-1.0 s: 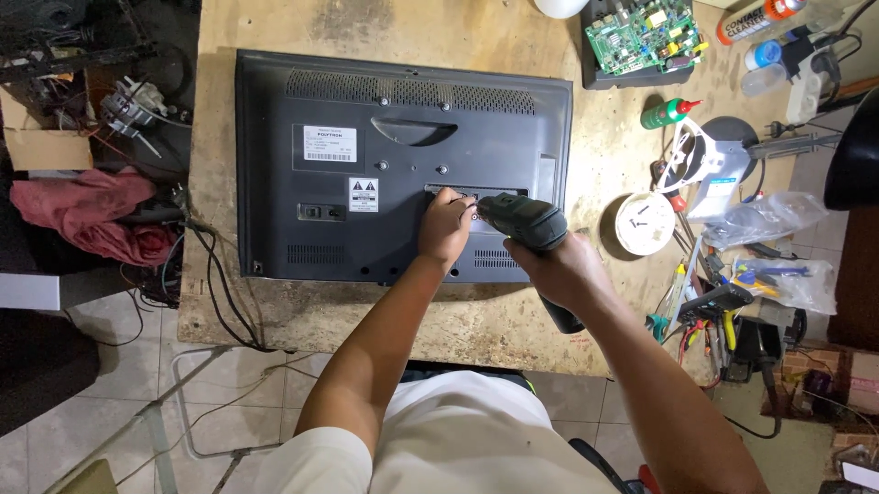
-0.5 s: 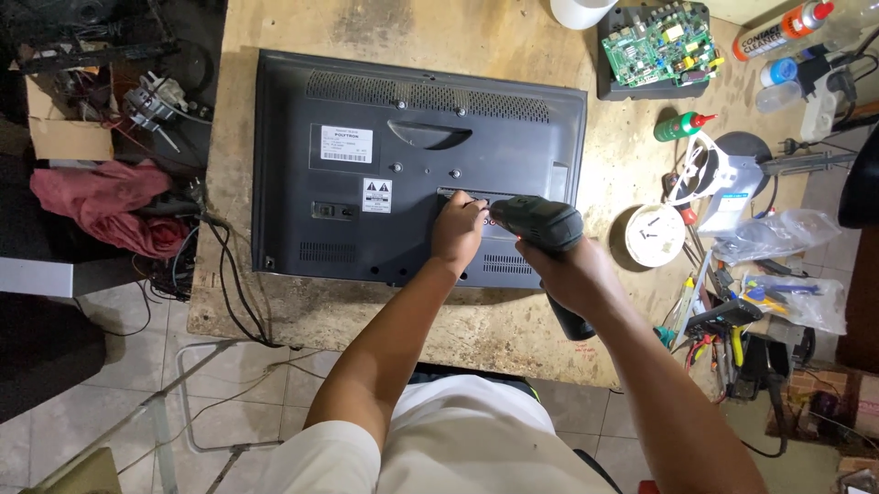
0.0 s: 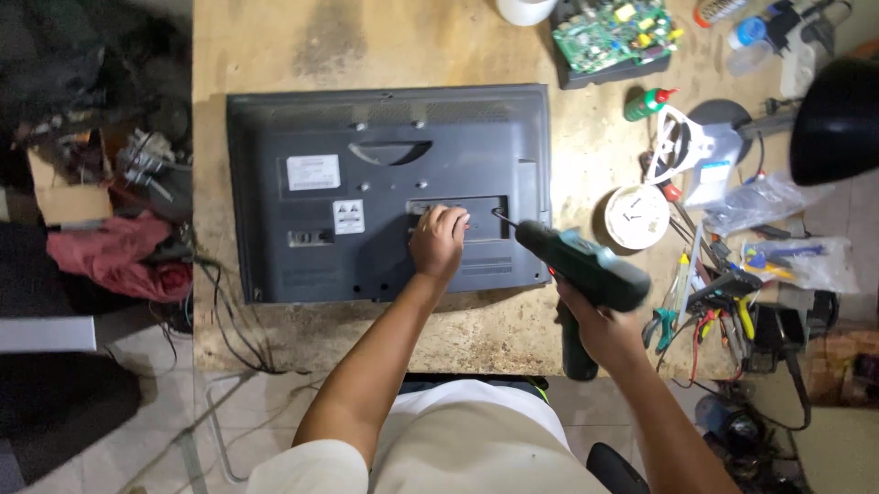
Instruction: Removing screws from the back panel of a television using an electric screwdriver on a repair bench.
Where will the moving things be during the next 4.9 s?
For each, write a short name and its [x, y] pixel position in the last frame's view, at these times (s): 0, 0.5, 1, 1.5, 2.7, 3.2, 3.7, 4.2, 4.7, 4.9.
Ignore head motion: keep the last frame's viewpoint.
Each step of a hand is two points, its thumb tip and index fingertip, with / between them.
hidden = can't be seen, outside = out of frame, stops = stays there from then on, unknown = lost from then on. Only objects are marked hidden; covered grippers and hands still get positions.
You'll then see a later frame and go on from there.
green and black cordless drill: [588, 269] [711, 364] [720, 361] [700, 335] [605, 376] [560, 381] [450, 360] [418, 324] [408, 317] [408, 310]
left hand: [467, 217]/[465, 216] [599, 247]/[601, 244] [618, 230]/[616, 237] [573, 244]/[580, 233] [327, 318]/[256, 313] [289, 303]/[267, 297] [382, 330]/[390, 325] [384, 295]/[398, 299] [405, 294]/[407, 292] [409, 295]/[411, 293]
right hand: [556, 287]/[553, 311] [678, 360]/[657, 371] [690, 365]/[678, 378] [673, 345]/[664, 356] [581, 390]/[580, 394] [541, 400]/[541, 405] [443, 388]/[446, 365] [414, 352]/[428, 340] [401, 342]/[423, 342] [396, 337]/[428, 334]

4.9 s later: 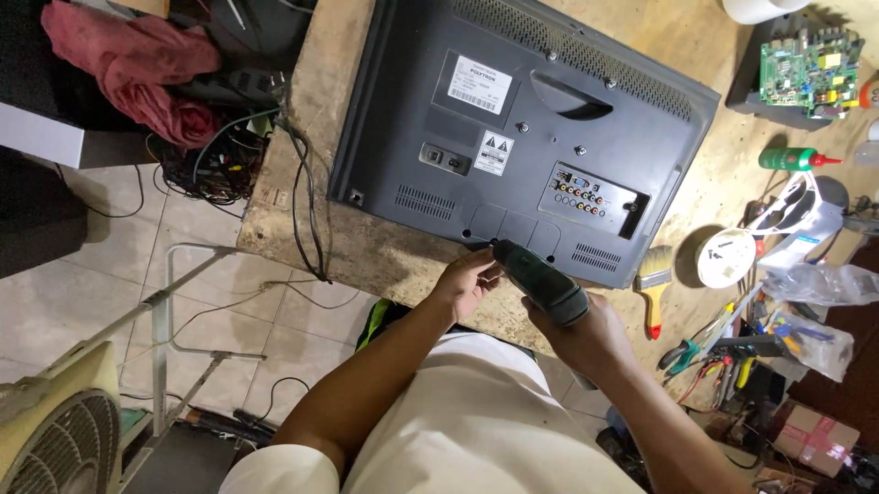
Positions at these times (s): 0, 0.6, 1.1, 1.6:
green and black cordless drill: [544, 283] [542, 283] [549, 285] [613, 321]
right hand: [527, 308]/[554, 314] [523, 307]/[550, 316] [529, 304]/[554, 312] [588, 343]/[595, 353]

